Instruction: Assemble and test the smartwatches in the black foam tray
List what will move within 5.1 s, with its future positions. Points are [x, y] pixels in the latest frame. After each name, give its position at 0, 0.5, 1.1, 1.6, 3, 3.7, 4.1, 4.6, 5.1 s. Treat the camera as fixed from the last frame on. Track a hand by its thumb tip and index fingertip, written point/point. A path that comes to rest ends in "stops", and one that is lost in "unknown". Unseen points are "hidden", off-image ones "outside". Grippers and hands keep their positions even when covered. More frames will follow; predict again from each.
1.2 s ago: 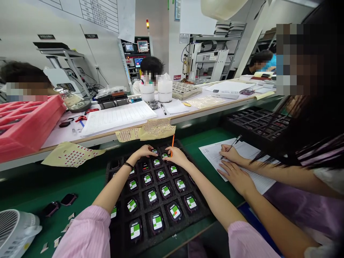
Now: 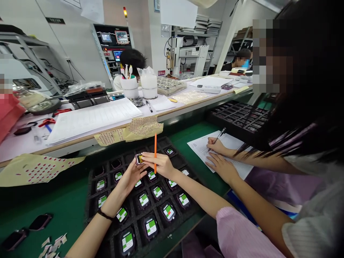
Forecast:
purple smartwatch: [138, 159] [137, 160] [137, 159] [137, 161] [142, 166] [140, 163] [139, 164] stops
purple smartwatch: [141, 158] [141, 159] [140, 159] [140, 159] [150, 159] [149, 152] [148, 156] stops
left hand: [137, 156]/[144, 158] [137, 157]/[145, 159] [137, 157]/[146, 159] [136, 159]/[142, 161] [149, 172]/[144, 159] [142, 164]/[141, 157] stops
right hand: [145, 163]/[139, 158] [145, 163]/[136, 157] [144, 164]/[134, 158] [144, 164]/[138, 155] [151, 165]/[148, 157] [149, 159]/[148, 148] [149, 157]/[148, 150] stops

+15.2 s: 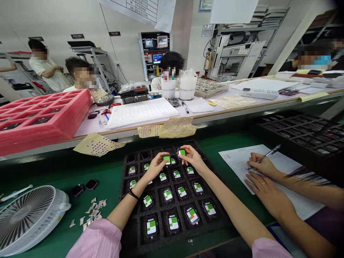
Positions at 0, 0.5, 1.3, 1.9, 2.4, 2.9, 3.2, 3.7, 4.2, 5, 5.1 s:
purple smartwatch: [182, 153] [178, 152] [176, 159] [173, 162] stops
orange stylus tool: hidden hidden hidden hidden hidden hidden [197, 144] [195, 150] [195, 151] [194, 154] [194, 154]
left hand: [169, 159]/[169, 155] [169, 161]/[168, 151] [172, 167]/[172, 156] [172, 167]/[175, 156] [173, 168]/[176, 156] [173, 168]/[177, 158] [173, 167]/[174, 154] [174, 168]/[175, 156] stops
right hand: [179, 155]/[181, 149] [180, 154]/[179, 147] [177, 155]/[174, 153] [174, 161]/[170, 156] unknown

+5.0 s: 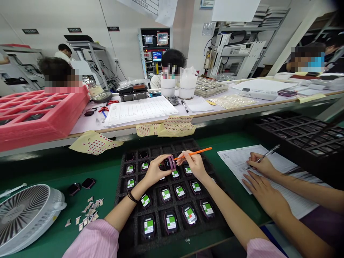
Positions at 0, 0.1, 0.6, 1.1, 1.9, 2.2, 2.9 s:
purple smartwatch: [169, 163] [169, 164] [170, 163] [170, 164] [166, 162] [165, 161] [163, 152]
orange stylus tool: [193, 153] [193, 154] [193, 154] [192, 155] [186, 162] [186, 161] [189, 160]
left hand: [174, 170]/[173, 156] [174, 170]/[173, 157] [175, 170]/[174, 156] [174, 171]/[174, 157] [174, 167]/[172, 153] [174, 166]/[172, 153] [166, 159]/[160, 148]
right hand: [184, 152]/[179, 160] [183, 153]/[178, 160] [184, 153]/[178, 161] [183, 154]/[177, 161] [174, 164]/[180, 163] [177, 162]/[182, 162] [178, 157]/[184, 160]

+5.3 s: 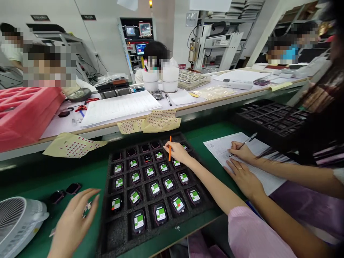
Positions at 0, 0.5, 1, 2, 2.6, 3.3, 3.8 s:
orange stylus tool: [170, 149] [168, 151] [131, 161] [143, 159] [133, 160] [183, 147] hidden
right hand: [162, 148]/[165, 150] [163, 150]/[163, 153] [130, 162]/[130, 158] [137, 160]/[137, 157] [131, 164]/[130, 158] [172, 138]/[163, 138] [227, 148]/[238, 152]

